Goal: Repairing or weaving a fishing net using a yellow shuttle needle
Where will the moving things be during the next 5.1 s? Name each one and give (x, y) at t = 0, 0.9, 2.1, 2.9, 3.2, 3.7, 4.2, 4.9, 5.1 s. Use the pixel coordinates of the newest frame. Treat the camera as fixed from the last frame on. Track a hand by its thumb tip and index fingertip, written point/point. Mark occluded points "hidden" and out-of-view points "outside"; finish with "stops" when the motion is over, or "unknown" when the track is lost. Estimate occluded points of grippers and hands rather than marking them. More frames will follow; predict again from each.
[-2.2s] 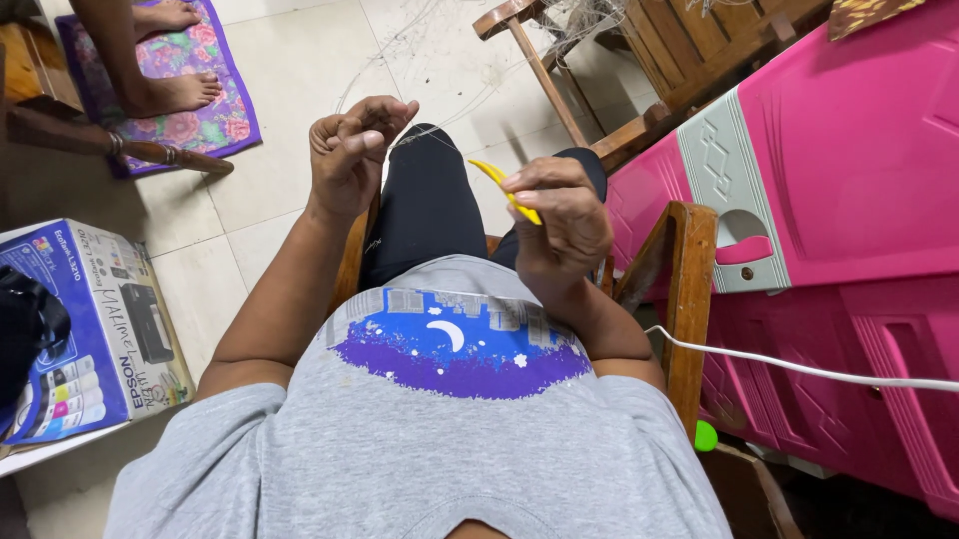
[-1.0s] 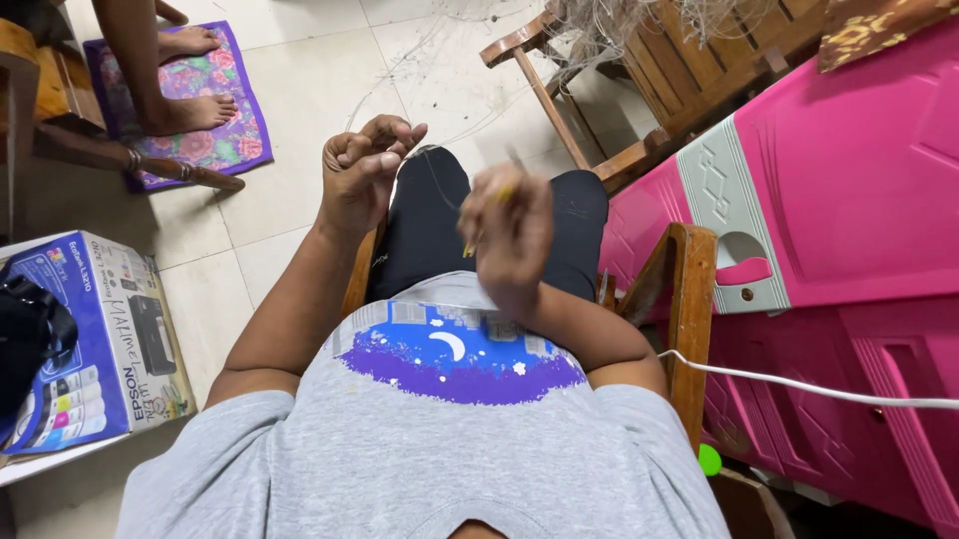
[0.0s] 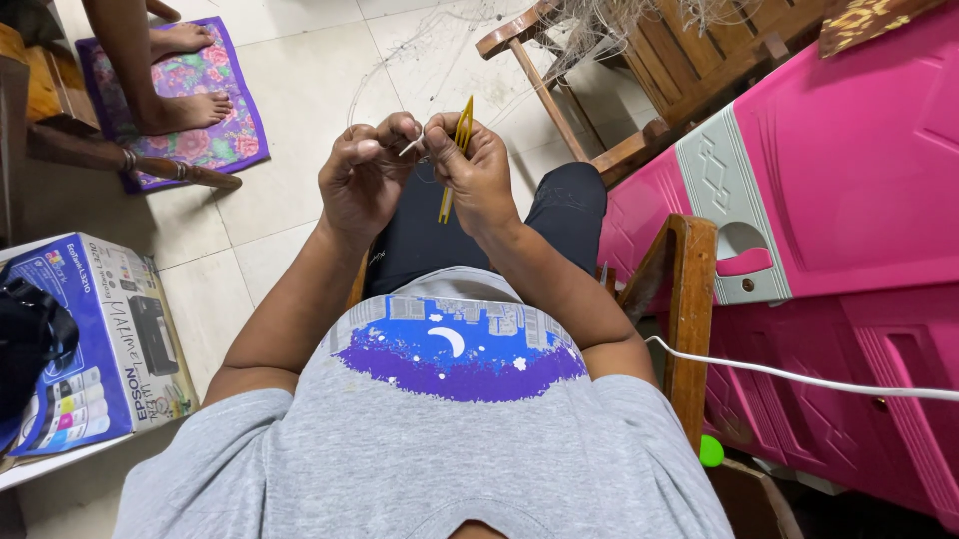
yellow shuttle needle: (456, 159) (443, 208) (424, 155) (423, 162) (421, 189) (521, 199) (467, 246) (486, 145) (519, 93)
clear nylon fishing net: (418, 142) (414, 149) (408, 156) (401, 164) (434, 162) (420, 153) (414, 141) (419, 153) (420, 149)
left hand: (375, 148)/(355, 167) (365, 156)/(344, 172) (370, 147)/(379, 168) (355, 146)/(387, 183) (388, 165)/(384, 182) (396, 154)/(355, 176) (377, 136)/(355, 158) (409, 121)/(402, 167) (401, 123)/(376, 166)
right hand: (425, 127)/(423, 133) (410, 194)/(404, 185) (425, 166)/(425, 149) (418, 171)/(430, 148) (422, 200)/(419, 198) (559, 203)/(539, 201) (503, 301)/(464, 277) (433, 168)/(397, 173) (469, 104)/(460, 105)

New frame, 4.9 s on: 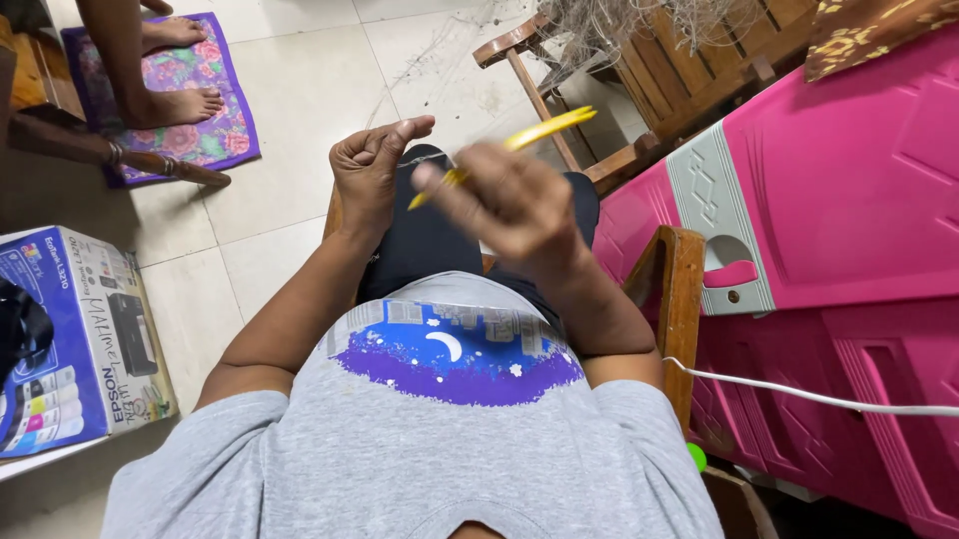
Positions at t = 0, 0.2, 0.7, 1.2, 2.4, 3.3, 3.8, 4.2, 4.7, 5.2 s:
yellow shuttle needle: (503, 150) (532, 100) (499, 102) (475, 126) (446, 219) (417, 225) (428, 222) (468, 177) (481, 180) (490, 172)
clear nylon fishing net: (427, 156) (429, 152) (427, 158) (423, 156) (422, 140) (407, 126) (416, 142) (417, 151) (418, 161) (418, 182)
left hand: (418, 124)/(410, 168) (411, 125)/(385, 167) (413, 127)/(395, 161) (421, 129)/(389, 164) (381, 143)/(338, 160) (386, 112)/(338, 138) (404, 138)/(349, 158) (409, 155)/(352, 160) (404, 151)/(364, 163) (366, 144)/(343, 156)
right hand: (450, 170)/(415, 174) (482, 109)/(473, 110) (460, 110)/(452, 119) (434, 146)/(414, 151) (398, 209)/(390, 200) (371, 224)/(356, 195) (382, 217)/(370, 200) (464, 176)/(434, 143) (445, 165)/(413, 146) (444, 171)/(407, 137)

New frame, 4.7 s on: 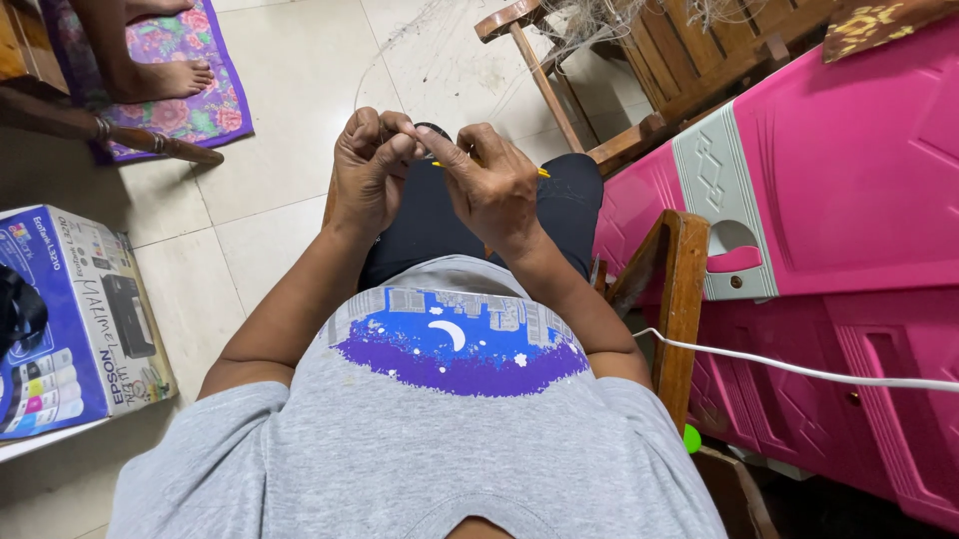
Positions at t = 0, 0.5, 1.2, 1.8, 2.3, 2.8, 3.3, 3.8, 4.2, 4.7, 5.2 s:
yellow shuttle needle: (490, 168) (500, 160) (491, 150) (484, 129) (435, 137) (307, 252) (302, 234) (480, 80) (475, 64) stops
clear nylon fishing net: (423, 145) (423, 168) (429, 159) (430, 158) (414, 158) (419, 139) (414, 133) (413, 144) stops
left hand: (409, 135)/(366, 147) (368, 127)/(344, 140) (361, 127)/(348, 136) (368, 143)/(348, 137) (380, 151)/(356, 135) (390, 149)/(344, 126) (357, 117)/(348, 115) (348, 118)/(344, 114) (336, 111)/(331, 102) (342, 111)/(335, 105) (346, 111)/(338, 108)
right hand: (453, 151)/(420, 131) (451, 158)/(414, 122) (478, 140)/(453, 119) (470, 115)/(445, 111) (402, 139)/(401, 120) (293, 253)/(280, 248) (294, 242)/(273, 241) (453, 60)/(419, 69) (426, 61)/(416, 72) (419, 65)/(411, 71) (424, 68)/(417, 75)

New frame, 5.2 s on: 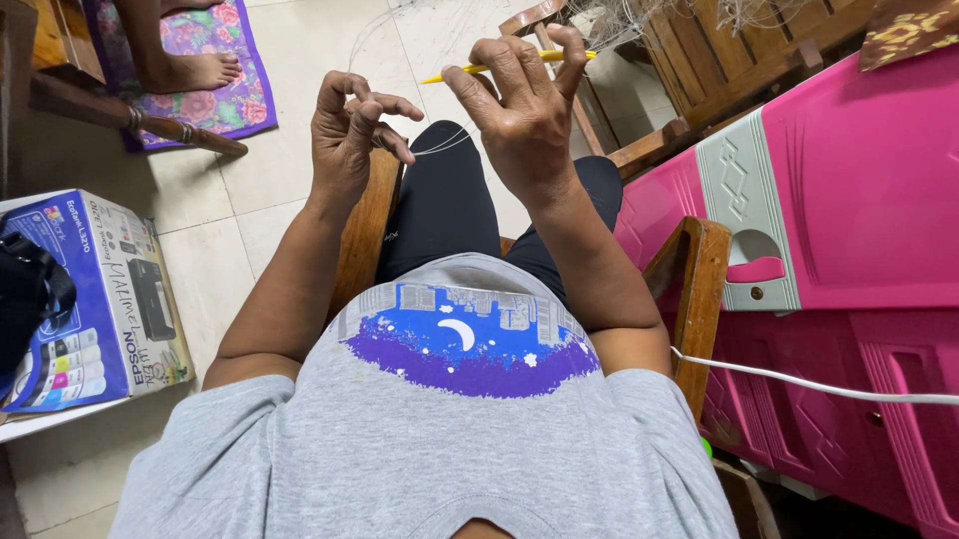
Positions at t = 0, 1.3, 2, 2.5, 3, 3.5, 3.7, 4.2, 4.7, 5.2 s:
yellow shuttle needle: (508, 63) (466, 172) (444, 257) (442, 259) (442, 255) (443, 257) (468, 261) (541, 149) (492, 126) (482, 116)
clear nylon fishing net: (439, 145) (432, 132) (435, 128) (432, 126) (429, 127) (418, 127) (417, 119) (430, 108) (428, 127) (434, 138)
left hand: (376, 104)/(368, 101) (371, 89)/(365, 98) (359, 81)/(358, 90) (347, 69)/(350, 81) (364, 77)/(345, 77) (358, 81)/(336, 71) (364, 89)/(335, 75) (398, 79)/(360, 87) (408, 84)/(372, 91) (417, 94)/(381, 98)
right hand: (455, 63)/(448, 69) (451, 169)/(459, 131) (396, 271)/(371, 270) (396, 275)/(369, 280) (402, 260)/(370, 272) (406, 270)/(363, 276) (413, 242)/(388, 242) (484, 125)/(516, 69) (457, 111)/(460, 80) (454, 104)/(467, 99)

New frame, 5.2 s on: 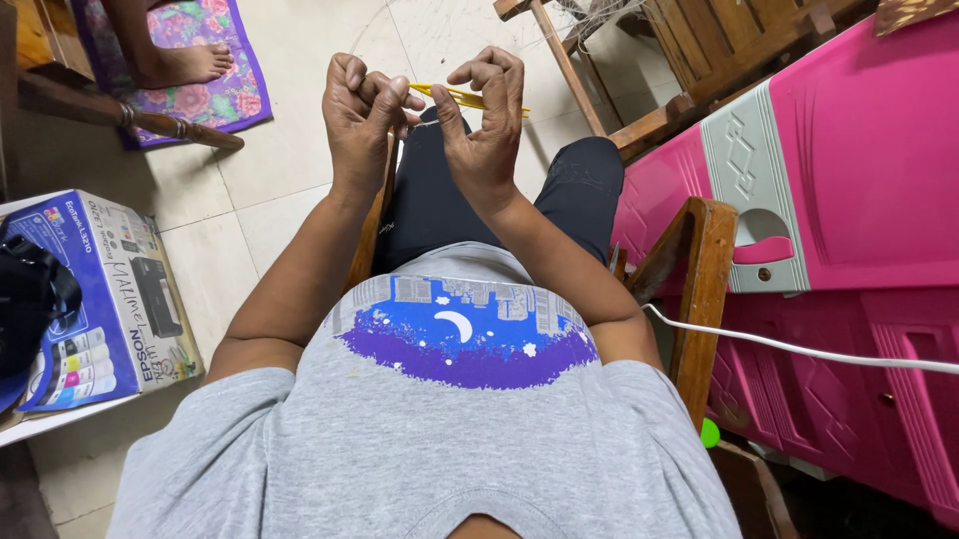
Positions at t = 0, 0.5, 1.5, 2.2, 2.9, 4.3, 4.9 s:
yellow shuttle needle: (468, 99) (453, 97) (484, 180) (493, 237) (519, 138) (508, 60) (497, 69)
clear nylon fishing net: (421, 124) (423, 129) (420, 104) (417, 80) (443, 120) (451, 158) (443, 167)
left hand: (401, 78)/(364, 84) (404, 84)/(371, 87) (356, 61)/(340, 74) (391, 34)/(333, 35) (426, 98)/(378, 79) (418, 149)/(393, 105) (387, 147)/(388, 105)
right hand: (437, 88)/(451, 82) (436, 88)/(446, 86) (459, 189)/(466, 146) (479, 224)/(430, 230) (489, 131)/(467, 102) (479, 79)/(474, 80) (476, 90)/(469, 90)

